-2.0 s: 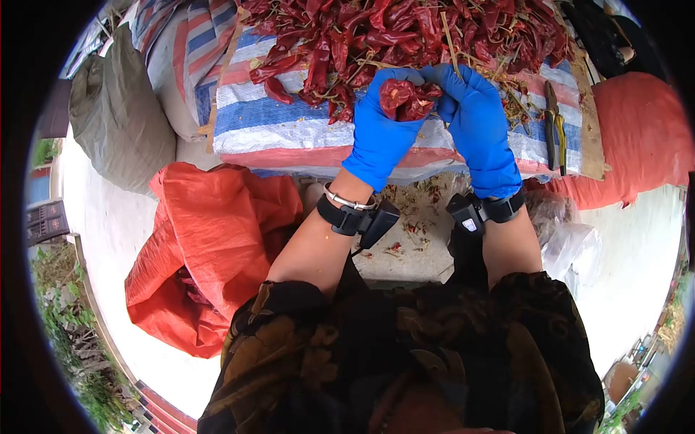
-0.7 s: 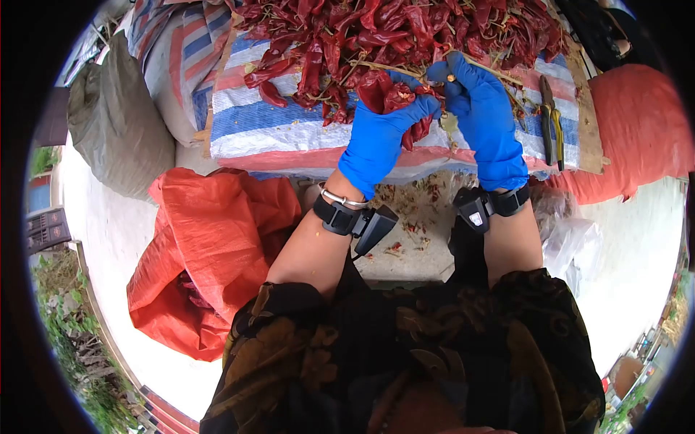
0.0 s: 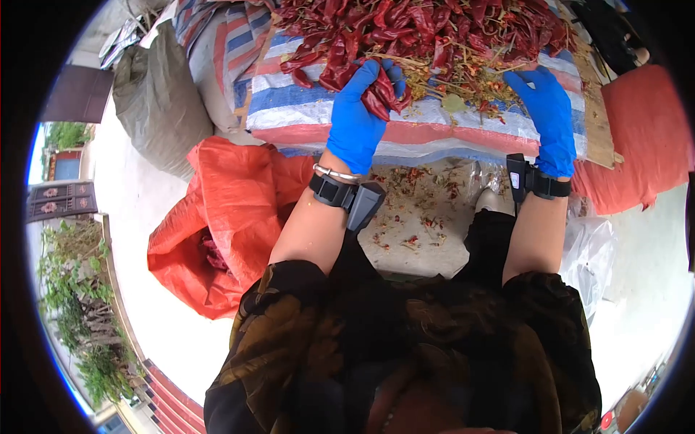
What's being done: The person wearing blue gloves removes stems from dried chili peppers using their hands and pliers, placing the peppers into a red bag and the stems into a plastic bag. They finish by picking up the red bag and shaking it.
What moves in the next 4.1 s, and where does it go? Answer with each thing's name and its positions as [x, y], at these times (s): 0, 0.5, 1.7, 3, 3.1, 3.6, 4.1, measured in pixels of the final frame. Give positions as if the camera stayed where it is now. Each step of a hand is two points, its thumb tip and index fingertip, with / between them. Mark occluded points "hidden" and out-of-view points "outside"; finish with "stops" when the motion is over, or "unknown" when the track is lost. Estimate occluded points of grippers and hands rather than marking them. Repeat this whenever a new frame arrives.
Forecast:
handful of dried red chilies: [371, 89] [155, 234] hidden hidden hidden hidden hidden
dried red chili pepper: hidden hidden hidden hidden hidden [479, 80] [445, 71]
left hand: [369, 67]/[381, 62] [158, 216]/[155, 201] [391, 39]/[328, 27] [483, 41]/[477, 27] [484, 52]/[479, 39] [477, 88]/[475, 74] [454, 75]/[457, 71]
right hand: [507, 81]/[517, 80] [528, 89]/[529, 78] [501, 114]/[502, 112] [503, 68]/[512, 48] [503, 65]/[514, 43] [500, 71]/[494, 66] [513, 70]/[524, 63]

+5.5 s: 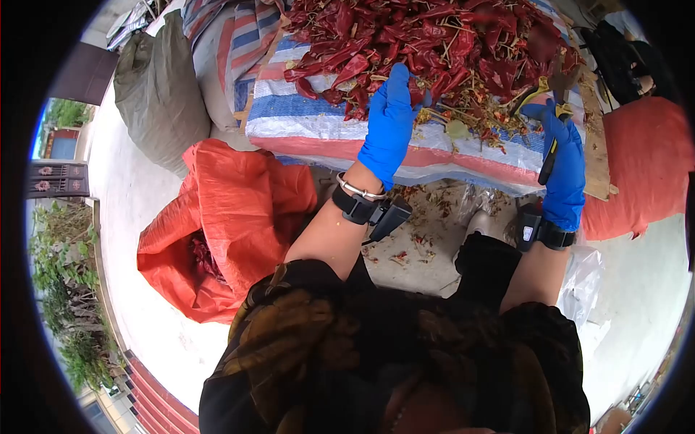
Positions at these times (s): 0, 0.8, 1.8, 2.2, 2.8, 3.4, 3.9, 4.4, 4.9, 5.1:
yellow and black pliers: [558, 106] [459, 133] [457, 136] [464, 147] [518, 131] [482, 146] [467, 145] [466, 151] [476, 142] [478, 145]
dried red chili pepper: [416, 93] [404, 95] [404, 97] [396, 94] [384, 90] [429, 110] [425, 103] [416, 102] hidden hidden
left hand: [396, 71]/[407, 74] [393, 74]/[404, 76] [399, 80]/[405, 82] [426, 93]/[423, 105] [376, 68]/[387, 85] [427, 83]/[434, 101] [423, 77]/[428, 84] [409, 75]/[421, 95] [426, 83]/[433, 90] [430, 89]/[433, 107]
right hand: [550, 117]/[538, 111] [466, 155]/[461, 126] [446, 156]/[457, 146] [454, 160]/[473, 142] [495, 144]/[501, 139] [472, 160]/[485, 140] [456, 164]/[464, 166] [466, 169]/[453, 177] [471, 159]/[484, 144] [474, 164]/[487, 152]

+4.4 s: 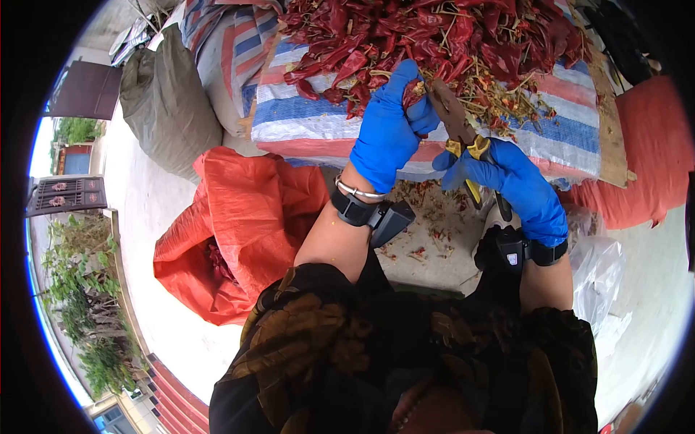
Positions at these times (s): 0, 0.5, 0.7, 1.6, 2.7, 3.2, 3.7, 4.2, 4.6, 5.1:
yellow and black pliers: [467, 143] [480, 132] [482, 135] [540, 106] [545, 93] [466, 152] [463, 157] [459, 164] [456, 162] [534, 116]
dried red chili pepper: [413, 94] hidden hidden [414, 85] [434, 91] [412, 90] [410, 95] [403, 116] [403, 113] [375, 89]
left hand: [402, 67]/[416, 87] [420, 73]/[429, 80] [426, 80]/[432, 98] [396, 62]/[422, 81] [422, 76]/[433, 72] [397, 68]/[413, 75] [396, 68]/[414, 82] [408, 88]/[416, 92] [413, 85]/[418, 95] [353, 55]/[379, 88]
right hand: [468, 162]/[456, 171] [477, 151]/[491, 134] [482, 156]/[495, 142] [542, 118]/[554, 119] [552, 107]/[528, 95] [490, 167]/[453, 185] [486, 169]/[457, 200] [484, 161]/[446, 197] [483, 154]/[478, 197] [528, 123]/[520, 139]

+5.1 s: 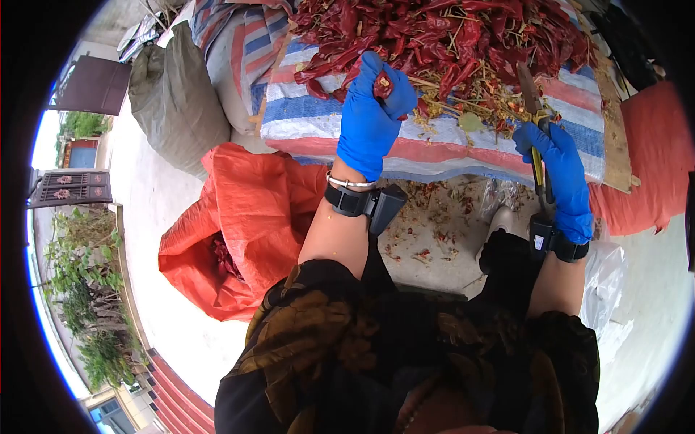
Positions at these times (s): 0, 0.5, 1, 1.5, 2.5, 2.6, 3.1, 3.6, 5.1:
yellow and black pliers: [539, 119] [588, 125] [583, 112] [587, 129] stops
dried red chili pepper: [384, 89] [394, 106] [417, 136] [378, 106] [404, 95] [400, 97] [393, 93] hidden [406, 104]
small bunch of dried red chilies: hidden hidden hidden hidden [427, 82] [420, 83] [414, 85] [285, 31] [439, 107]
left hand: [364, 56]/[388, 89] [387, 60]/[395, 77] [381, 94]/[399, 104] [338, 76]/[358, 85] [424, 91]/[426, 79] [423, 92]/[420, 78] [411, 86]/[414, 83] outside/[360, 2] [423, 99]/[440, 103]
right hand: [532, 125]/[525, 141] [577, 132]/[588, 134] [582, 108]/[593, 105] [461, 107]/[459, 83] [439, 105]/[437, 95] [438, 103]/[434, 92] [561, 101]/[569, 88] [344, 311]/[331, 285] [599, 148]/[596, 154]

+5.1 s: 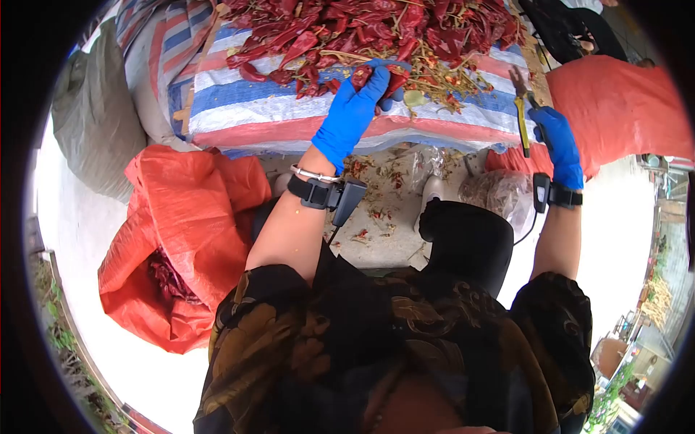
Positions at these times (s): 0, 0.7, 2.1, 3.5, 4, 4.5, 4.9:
yellow and black pliers: [525, 100] [441, 107] [402, 141] [532, 172] [478, 141] [509, 100] [503, 95]
small bunch of dried red chilies: [395, 79] [354, 81] [341, 81] [343, 93] [355, 95] [324, 98] [319, 92]
left hand: [382, 71]/[394, 76] [344, 69]/[363, 74] [348, 72]/[356, 72] [340, 68]/[338, 88] [345, 71]/[363, 79] [317, 53]/[321, 69] [292, 54]/[303, 70]
right hand: [535, 112]/[532, 117] [472, 175]/[434, 163] [416, 160]/[414, 181] [537, 204]/[525, 201] [488, 179]/[469, 166] [502, 116]/[507, 112] [499, 93]/[516, 96]

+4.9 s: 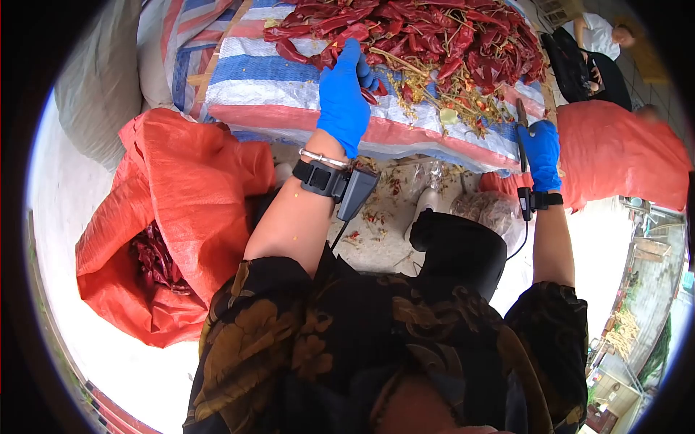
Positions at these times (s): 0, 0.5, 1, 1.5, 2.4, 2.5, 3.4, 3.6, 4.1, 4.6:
small bunch of dried red chilies: [369, 91] [370, 91] [387, 63] [421, 87] [423, 86] [423, 83] [433, 78] [432, 80] [406, 56] [412, 57]
left hand: [351, 44]/[357, 64] [368, 47]/[374, 61] [416, 67]/[414, 62] [435, 92]/[433, 82] [431, 93]/[433, 77] [427, 90]/[429, 72] [452, 90]/[452, 76] [448, 93]/[443, 80] [422, 61]/[418, 52] [431, 70]/[435, 57]
right hand: [520, 126]/[534, 131] [445, 84]/[446, 71] [452, 95]/[440, 75] [462, 94]/[463, 71] [518, 111]/[527, 101] [509, 103]/[515, 91] [480, 91]/[475, 75] [479, 84]/[476, 67] [490, 86]/[494, 82] [478, 75]/[470, 65]

